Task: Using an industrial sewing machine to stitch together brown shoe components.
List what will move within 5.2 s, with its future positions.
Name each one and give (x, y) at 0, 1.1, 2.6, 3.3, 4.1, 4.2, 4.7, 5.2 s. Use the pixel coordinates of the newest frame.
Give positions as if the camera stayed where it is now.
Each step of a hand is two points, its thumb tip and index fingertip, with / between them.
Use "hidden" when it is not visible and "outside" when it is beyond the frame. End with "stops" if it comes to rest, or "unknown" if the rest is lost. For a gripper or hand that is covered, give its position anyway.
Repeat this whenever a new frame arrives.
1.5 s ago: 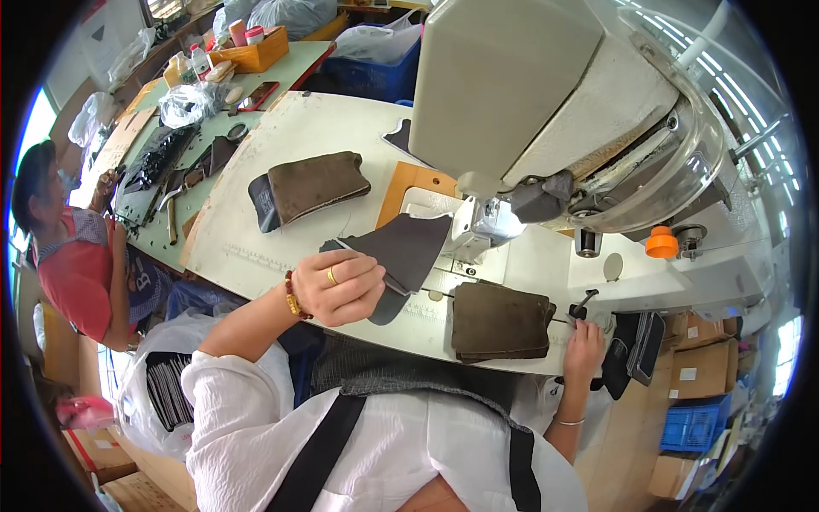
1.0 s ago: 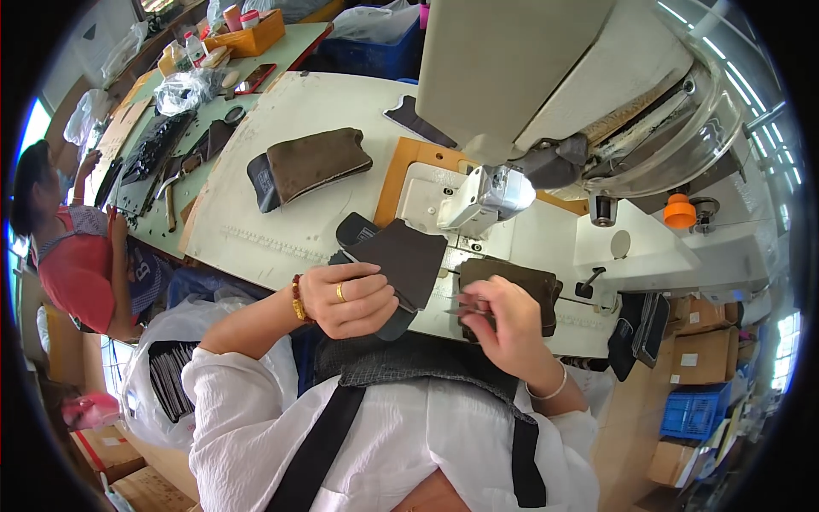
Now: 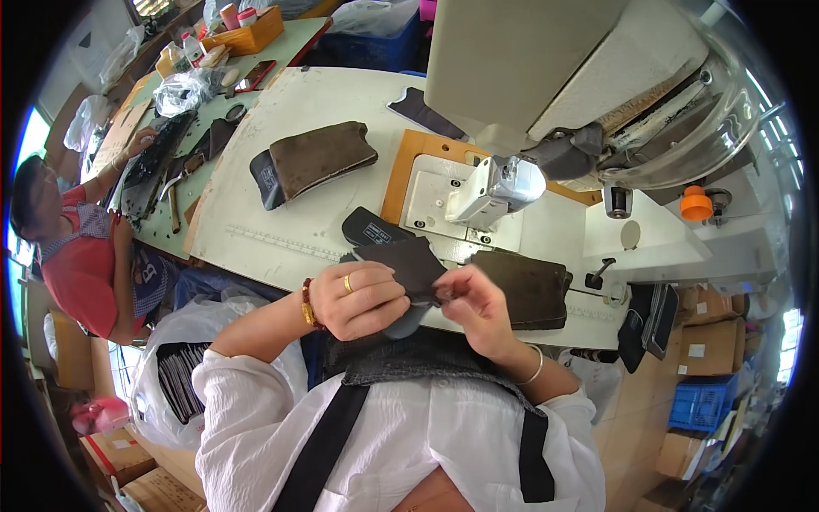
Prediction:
stitched brown and black shoe tongue: (404, 273) (427, 272) (311, 148) (334, 135) stops
metal thread snips: (443, 296) (452, 302) (585, 299) (600, 304) stops
black printed label piece: (372, 230) (372, 230) (372, 230) (372, 230) (390, 241) (397, 234) (505, 247) (479, 248)
brown suede shoe piece: (522, 288) (522, 288) (522, 288) (522, 288) (532, 286) (543, 280) (576, 245) (581, 204)
left hand: (390, 303)/(400, 297) (384, 289)/(391, 283) (263, 154)/(257, 148) (318, 200)/(323, 178) (362, 238)/(384, 217) (365, 225)/(390, 202) (476, 234)/(500, 223) (455, 220)/(463, 222)
right hand: (462, 292)/(450, 273) (447, 306)/(457, 296) (579, 302)/(588, 294) (537, 308)/(548, 284) (504, 269)/(512, 257) (512, 259)/(518, 253) (523, 227)/(521, 206) (527, 240)/(523, 193)

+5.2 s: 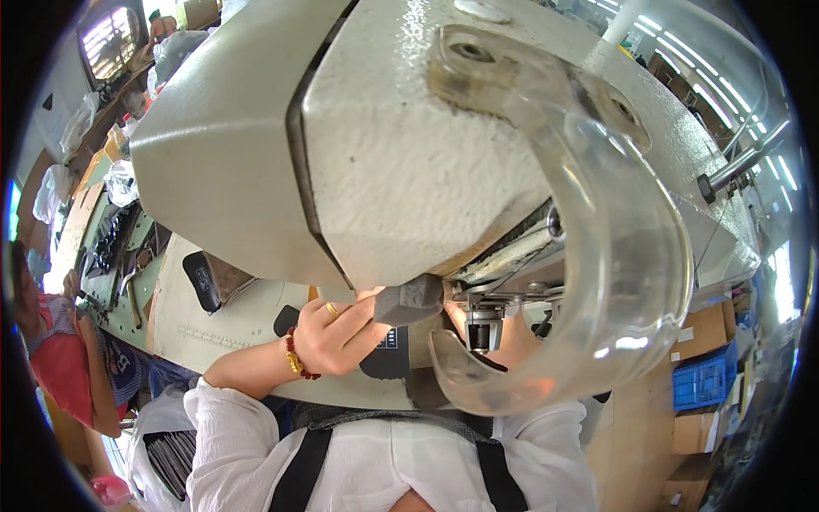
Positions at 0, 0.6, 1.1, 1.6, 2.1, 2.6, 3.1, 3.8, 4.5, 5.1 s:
black printed label piece: (385, 349) (385, 344) (385, 342) (385, 337) (380, 337) (379, 332) (388, 328) (380, 330) (377, 332) (368, 331)
brown suede shoe piece: (433, 346) (431, 341) (434, 341) (437, 336) (435, 336) (435, 338) (450, 334) (437, 334) (432, 341) (418, 342)
left hand: (366, 317)/(372, 319) (371, 320)/(360, 314) (372, 317)/(373, 303) (375, 311)/(392, 294) (370, 311)/(389, 296) (370, 310)/(391, 291) (381, 302)/(388, 288) (379, 306)/(374, 298) (371, 307)/(379, 297) (365, 300)/(376, 281)
right hand: (438, 329)/(433, 277) (436, 322)/(434, 280) (439, 320)/(437, 287) (441, 319)/(440, 295) (445, 311)/(445, 296) (417, 355)/(409, 298) (722, 346)/(733, 320) (758, 239)/(750, 234) (445, 306)/(447, 294) (447, 315)/(448, 292)

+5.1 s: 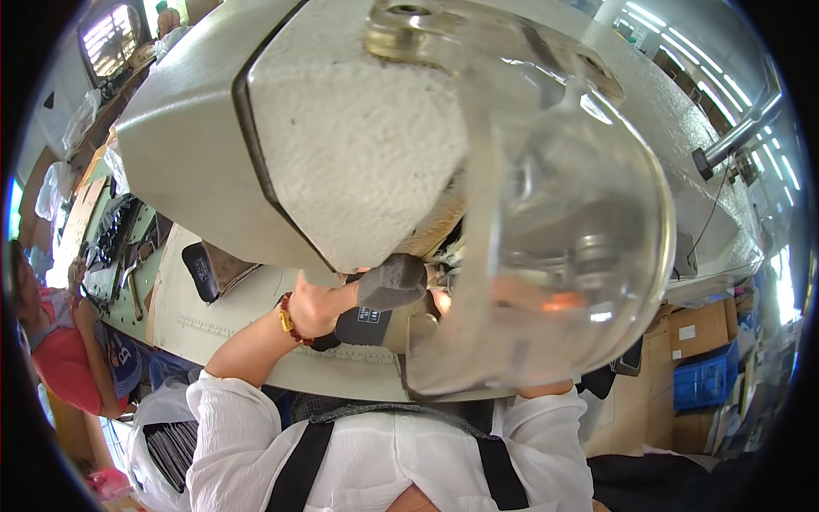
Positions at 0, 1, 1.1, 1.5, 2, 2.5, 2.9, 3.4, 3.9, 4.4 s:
black printed label piece: (365, 321) (363, 314) (364, 314) (344, 305) (366, 326) (369, 327) (371, 331) (381, 335) (376, 318) hidden
brown suede shoe piece: (415, 333) (415, 326) (416, 326) (401, 327) (421, 324) (424, 312) (425, 318) (428, 315) (432, 305) hidden
left hand: (362, 290)/(373, 271) (362, 278)/(377, 276) (358, 281)/(376, 277) (367, 292)/(375, 268) (351, 305)/(374, 297) (366, 317)/(381, 306) (372, 318)/(383, 310) (365, 321)/(380, 311) (361, 298)/(377, 286) (359, 288)/(374, 279)
right hand: (442, 306)/(443, 282) (436, 309)/(434, 274) (430, 309)/(430, 275) (406, 340)/(397, 308) (420, 343)/(411, 332) (419, 350)/(410, 340) (410, 359)/(395, 348) (417, 349)/(395, 344) (416, 323)/(391, 313) (422, 299)/(389, 296)

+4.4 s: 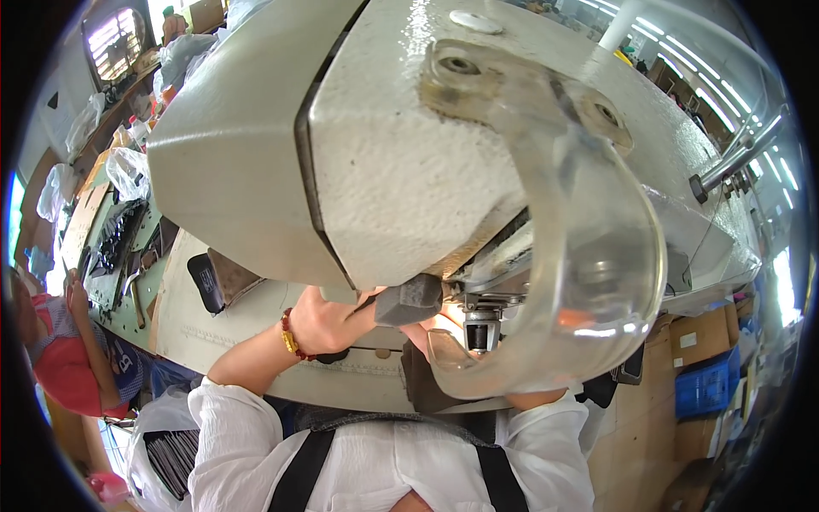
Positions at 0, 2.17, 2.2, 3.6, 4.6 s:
black printed label piece: hidden hidden hidden (373, 235) (200, 280)
left hand: (366, 303)/(381, 294) (379, 303)/(384, 299) (378, 301)/(384, 297) (368, 184)/(363, 180) (327, 349)/(332, 329)
right hand: (429, 313)/(396, 310) (434, 312)/(427, 299) (435, 312)/(429, 299) (457, 377)/(453, 335) (458, 364)/(455, 336)

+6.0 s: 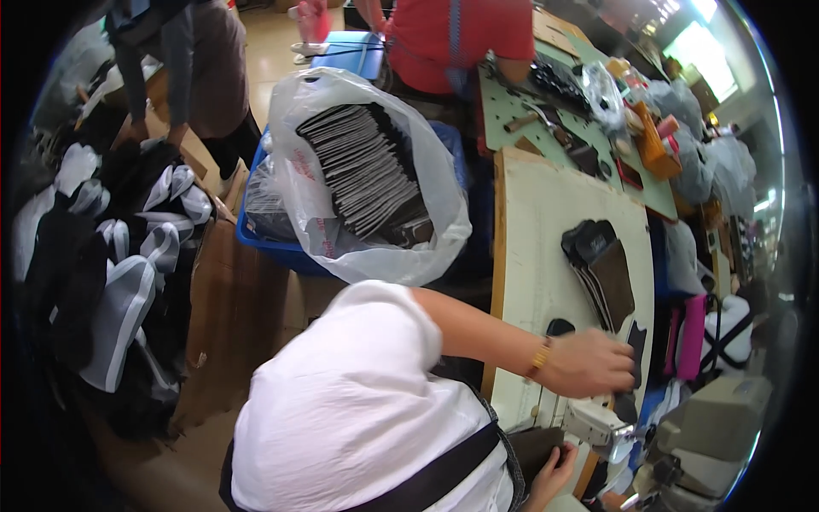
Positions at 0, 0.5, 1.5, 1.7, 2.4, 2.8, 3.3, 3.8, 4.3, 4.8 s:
white plastic bag of shoe pieces: (365, 173) (363, 173) (376, 174) (381, 176) stops
small dark brown fabric piece: hidden hidden hidden hidden hidden hidden (502, 348) (516, 377) (516, 363) (528, 379)
left hand: (600, 386)/(605, 380) (440, 270)/(438, 264) (481, 265)/(478, 261) (481, 269)/(490, 257) (479, 289)/(475, 289) (466, 312)/(462, 307) (493, 341)/(489, 334) (509, 376)/(503, 364) (511, 363)/(507, 351) (520, 375)/(528, 371)
right hand: (552, 447)/(561, 442) (544, 458)/(547, 456) (546, 459)/(546, 457) (548, 454)/(550, 451) (550, 454)/(555, 453) (558, 451)/(563, 448) (557, 453)/(562, 451) (556, 453)/(560, 450) (556, 442)/(559, 440) (554, 443)/(557, 441)

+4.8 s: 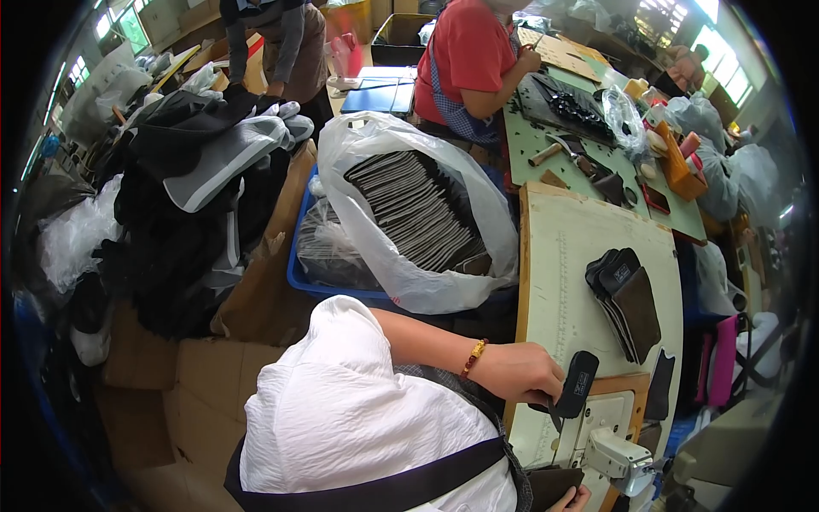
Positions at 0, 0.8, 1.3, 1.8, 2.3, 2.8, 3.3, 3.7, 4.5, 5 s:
small dark brown fabric piece: (546, 410) (542, 410) (539, 411) (541, 411) (539, 413) (536, 413) (532, 416) (529, 417) (529, 417) (547, 440)
left hand: (538, 406)/(547, 401) (537, 409)/(542, 404) (535, 408)/(539, 403) (535, 410)/(538, 402) (533, 411)/(540, 406) (530, 412)/(534, 407) (526, 414)/(533, 411) (525, 414)/(530, 410) (527, 417)/(529, 412) (540, 436)/(548, 435)

